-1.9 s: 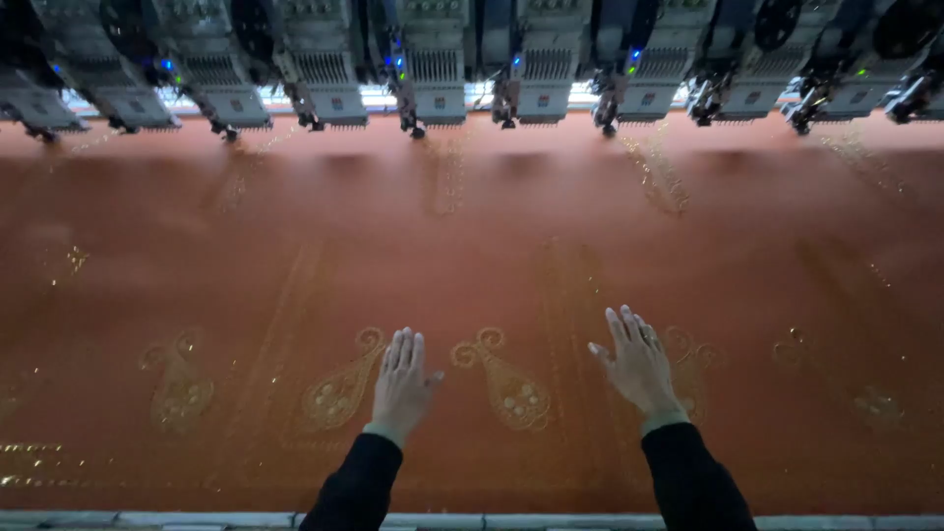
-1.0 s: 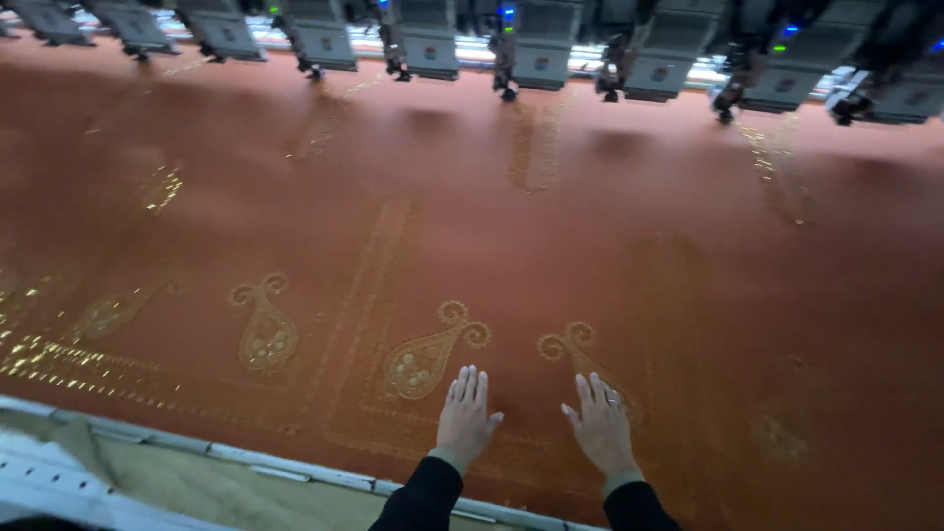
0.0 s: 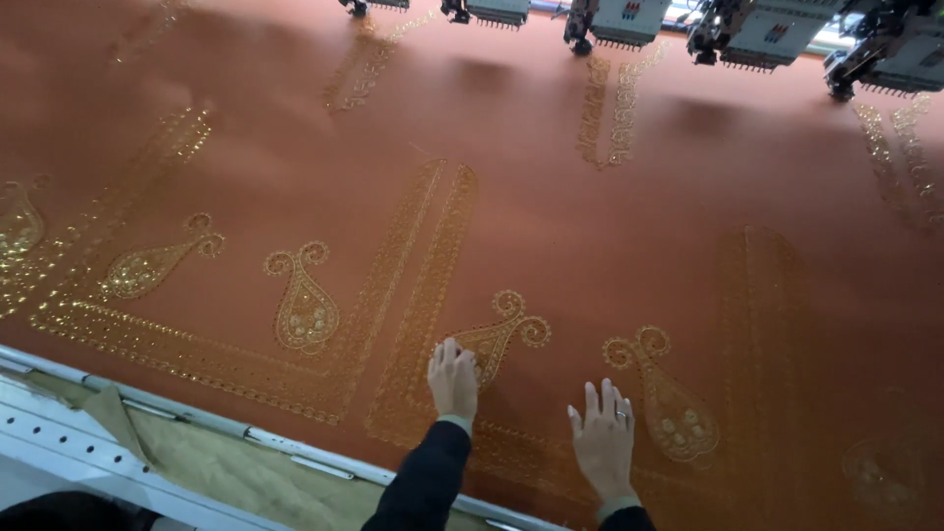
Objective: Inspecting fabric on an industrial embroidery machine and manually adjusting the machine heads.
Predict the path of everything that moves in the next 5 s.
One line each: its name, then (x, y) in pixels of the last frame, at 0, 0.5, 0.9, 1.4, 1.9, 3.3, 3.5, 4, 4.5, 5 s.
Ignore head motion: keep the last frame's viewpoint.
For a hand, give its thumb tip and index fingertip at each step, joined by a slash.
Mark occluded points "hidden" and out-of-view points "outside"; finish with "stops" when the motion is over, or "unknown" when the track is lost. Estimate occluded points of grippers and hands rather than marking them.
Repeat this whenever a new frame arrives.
right hand: (572, 409)/(589, 385) (550, 413)/(568, 388) (532, 418)/(550, 391) (503, 398)/(509, 366) (506, 404)/(500, 373) (497, 355)/(496, 329) (491, 377)/(491, 350) (484, 399)/(489, 366) stops

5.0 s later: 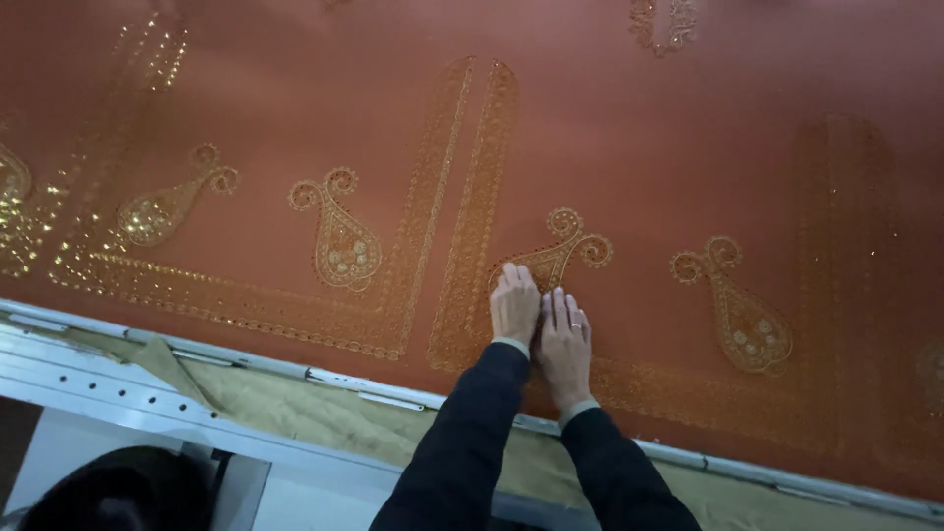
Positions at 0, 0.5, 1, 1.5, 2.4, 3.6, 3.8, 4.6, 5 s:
left hand: (531, 282)/(526, 281) (531, 284)/(521, 274) (522, 285)/(522, 283) (499, 284)/(504, 278) (511, 333)/(521, 323) (507, 319)/(509, 307) (520, 322)/(530, 305) (522, 301)/(529, 291) (495, 305)/(497, 308)
right hand: (549, 326)/(547, 295) (536, 318)/(543, 290) (532, 317)/(536, 282) (534, 311)/(541, 287) (549, 320)/(541, 302) (529, 356)/(535, 325) (531, 366)/(539, 334) (534, 371)/(545, 340) (503, 362)/(512, 329)

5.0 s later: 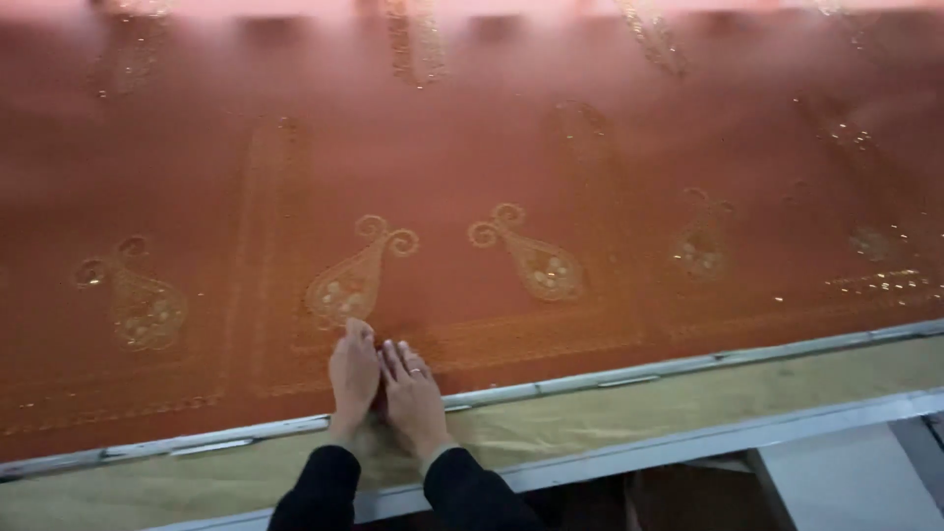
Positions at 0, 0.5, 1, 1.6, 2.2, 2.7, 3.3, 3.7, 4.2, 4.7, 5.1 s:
left hand: (357, 333)/(362, 336) (244, 354)/(250, 353) (369, 325)/(371, 318) (419, 262)/(424, 255) (424, 243)/(431, 242) (358, 297)/(366, 290) (387, 294)/(398, 291) (402, 299)/(396, 303) (429, 292)/(435, 294) (386, 284)/(388, 269) (417, 307)/(406, 288)
right hand: (378, 385)/(378, 350) (322, 364)/(322, 343) (396, 358)/(408, 337) (398, 356)/(414, 332) (392, 356)/(409, 329) (438, 349)/(445, 324) (438, 347)/(451, 324) (436, 347)/(451, 320) (436, 345)/(452, 321) (435, 346)/(449, 314) (440, 330)/(447, 313)

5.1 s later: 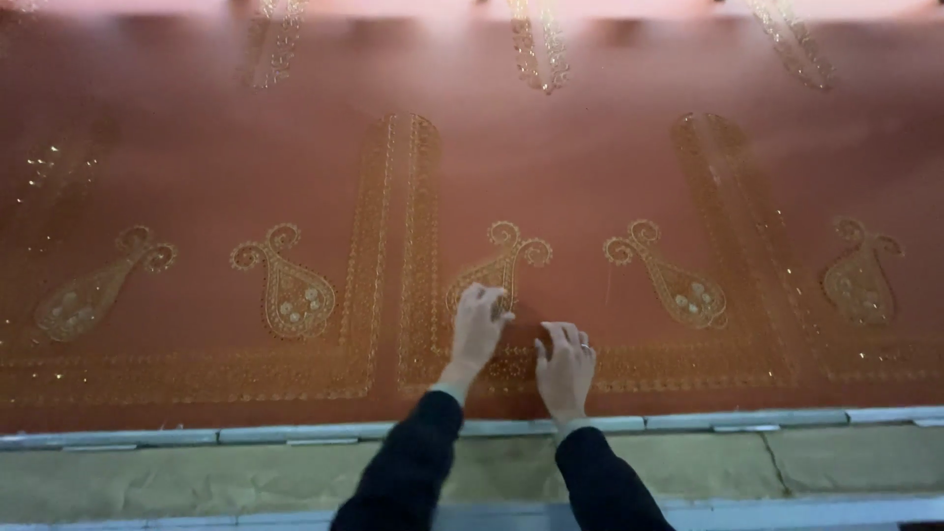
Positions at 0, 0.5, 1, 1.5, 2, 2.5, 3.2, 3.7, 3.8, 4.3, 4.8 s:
left hand: (510, 318)/(501, 298) (503, 297)/(502, 296) (451, 336)/(451, 334) (462, 329)/(461, 330) (436, 318)/(441, 336) (466, 332)/(463, 333) (457, 324)/(456, 336) (461, 328)/(464, 328) (462, 329)/(464, 327) (486, 334)/(490, 324) (477, 329)/(489, 323)
right hand: (532, 344)/(539, 327) (522, 307)/(513, 302) (533, 311)/(529, 315) (518, 349)/(513, 335) (511, 347)/(507, 346) (499, 330)/(499, 331) (534, 327)/(525, 320) (508, 339)/(512, 341) (502, 343)/(508, 345) (519, 314)/(514, 324) (509, 311)/(506, 318)

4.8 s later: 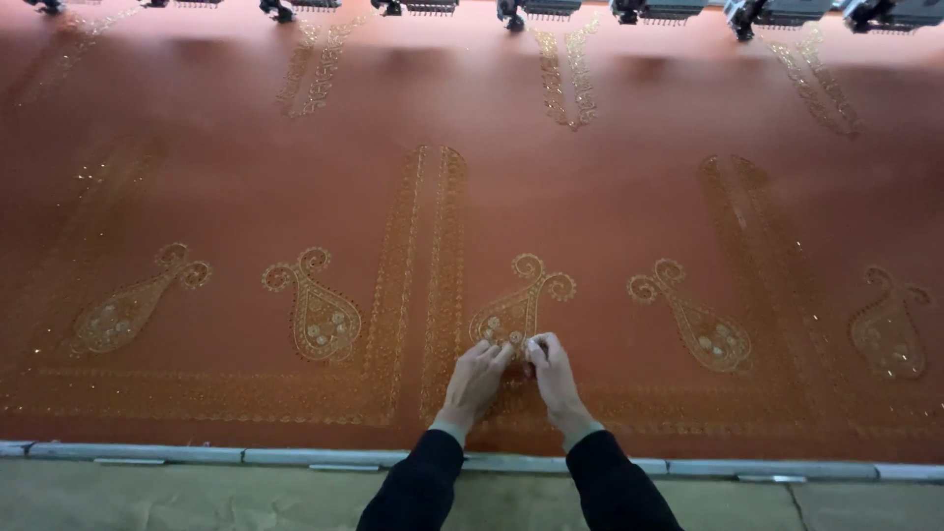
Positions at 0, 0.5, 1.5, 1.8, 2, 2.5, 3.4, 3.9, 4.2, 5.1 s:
left hand: (499, 361)/(511, 355) (472, 351)/(473, 353) (483, 356)/(487, 355) (481, 351)/(481, 347) (494, 364)/(486, 360) (482, 329)/(485, 337) (468, 330)/(471, 335) (478, 348)/(487, 330) (474, 341)/(483, 339) (420, 327)/(425, 335)
right hand: (532, 344)/(528, 351) (512, 357)/(510, 352) (515, 372)/(513, 367) (514, 374)/(511, 368) (516, 374)/(513, 367) (516, 375)/(514, 370) stops

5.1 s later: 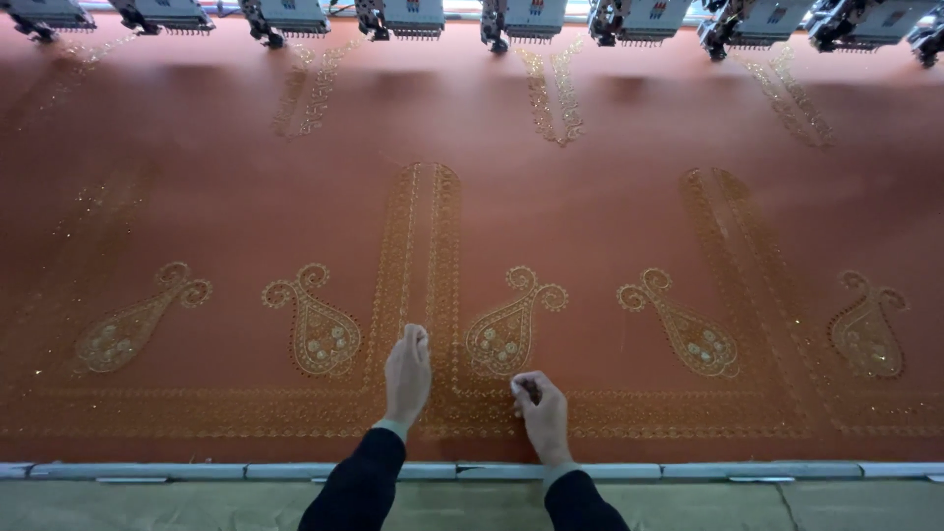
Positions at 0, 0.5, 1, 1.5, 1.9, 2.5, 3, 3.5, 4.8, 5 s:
left hand: (419, 344)/(423, 351) (466, 356)/(469, 361) (468, 355)/(474, 352) (445, 339)/(449, 343) (475, 360)/(477, 358) (451, 354)/(454, 361) (484, 353)/(481, 353) (480, 361)/(482, 353) (482, 348)/(481, 345) (480, 363)/(476, 357)

